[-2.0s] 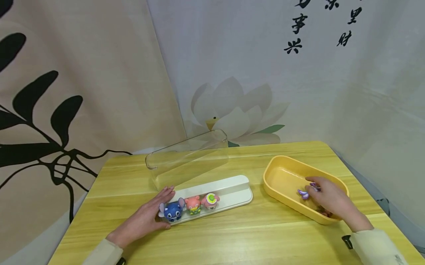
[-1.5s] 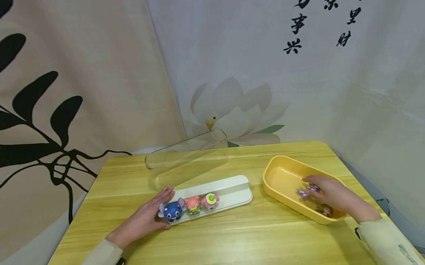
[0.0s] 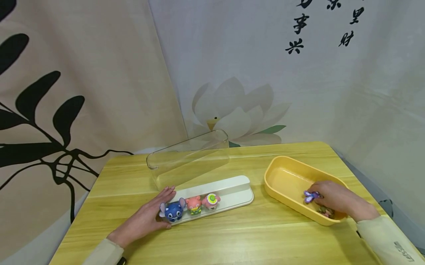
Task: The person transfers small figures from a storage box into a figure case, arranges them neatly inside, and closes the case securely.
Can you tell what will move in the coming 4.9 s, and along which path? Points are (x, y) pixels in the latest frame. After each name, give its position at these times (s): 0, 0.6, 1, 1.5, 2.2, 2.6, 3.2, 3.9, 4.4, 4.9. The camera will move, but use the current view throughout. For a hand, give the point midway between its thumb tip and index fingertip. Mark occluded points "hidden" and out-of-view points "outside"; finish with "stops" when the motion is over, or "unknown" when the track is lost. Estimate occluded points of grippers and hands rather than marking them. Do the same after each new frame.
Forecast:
purple bunny figure: (313, 196) (314, 193) (315, 190) (313, 185) (297, 183) (280, 182) (253, 187) (237, 187) (231, 189) (230, 193)
right hand: (305, 197) (307, 195) (306, 192) (305, 188) (289, 187) (270, 185) (246, 187) (229, 187) (225, 189) (223, 192)

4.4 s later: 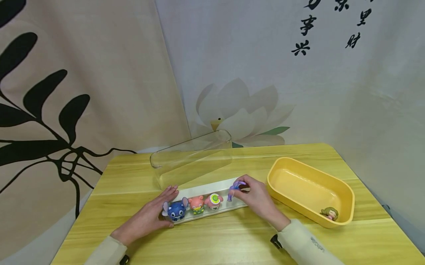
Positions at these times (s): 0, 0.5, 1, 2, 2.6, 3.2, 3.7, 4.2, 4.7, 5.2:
purple bunny figure: (234, 189) (233, 193) (232, 195) stops
right hand: (228, 189) (226, 192) (226, 193) (226, 192) (243, 185) (270, 182) (292, 187) (309, 194) (311, 201) (314, 207)

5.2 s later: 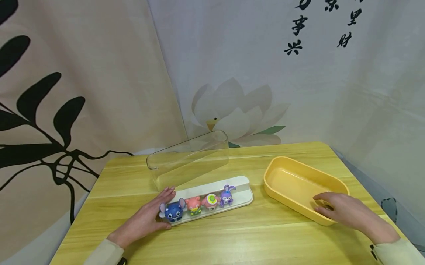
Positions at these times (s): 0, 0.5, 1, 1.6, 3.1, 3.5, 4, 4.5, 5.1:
blonde doll figure in pink dress: (328, 208) (325, 208) (317, 204) (306, 200) (304, 199) (303, 199) (304, 195) (304, 186) (285, 186)
right hand: (310, 205) (311, 209) (302, 203) (293, 188) (298, 196) (296, 197) (298, 192) (298, 182) (278, 182)

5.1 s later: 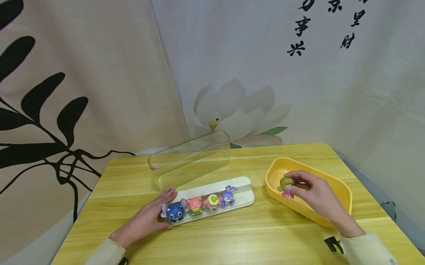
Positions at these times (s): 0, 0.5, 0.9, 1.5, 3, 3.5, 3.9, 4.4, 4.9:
blonde doll figure in pink dress: (287, 187) (270, 188) (258, 188) (244, 192) (241, 194) stops
right hand: (280, 183) (264, 184) (254, 184) (239, 190) (237, 193) (249, 185) (251, 178) (243, 163) (229, 144)

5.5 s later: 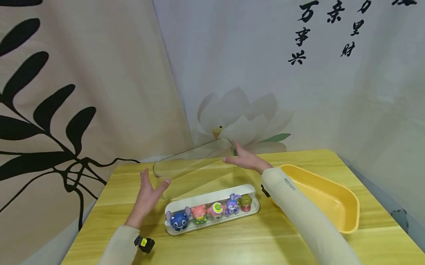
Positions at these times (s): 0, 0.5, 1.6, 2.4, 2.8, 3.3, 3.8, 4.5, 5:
clear plastic case cover: (195, 168) (194, 169) (192, 157) (204, 174) (209, 184) (210, 191) (210, 193) (210, 195) (211, 198)
left hand: (153, 173) (155, 174) (148, 163) (155, 176) (160, 187) (162, 194) (162, 197) (165, 197) (166, 200)
right hand: (225, 148) (224, 153) (237, 142) (255, 160) (259, 168) (257, 175) (257, 177) (255, 180) (253, 184)

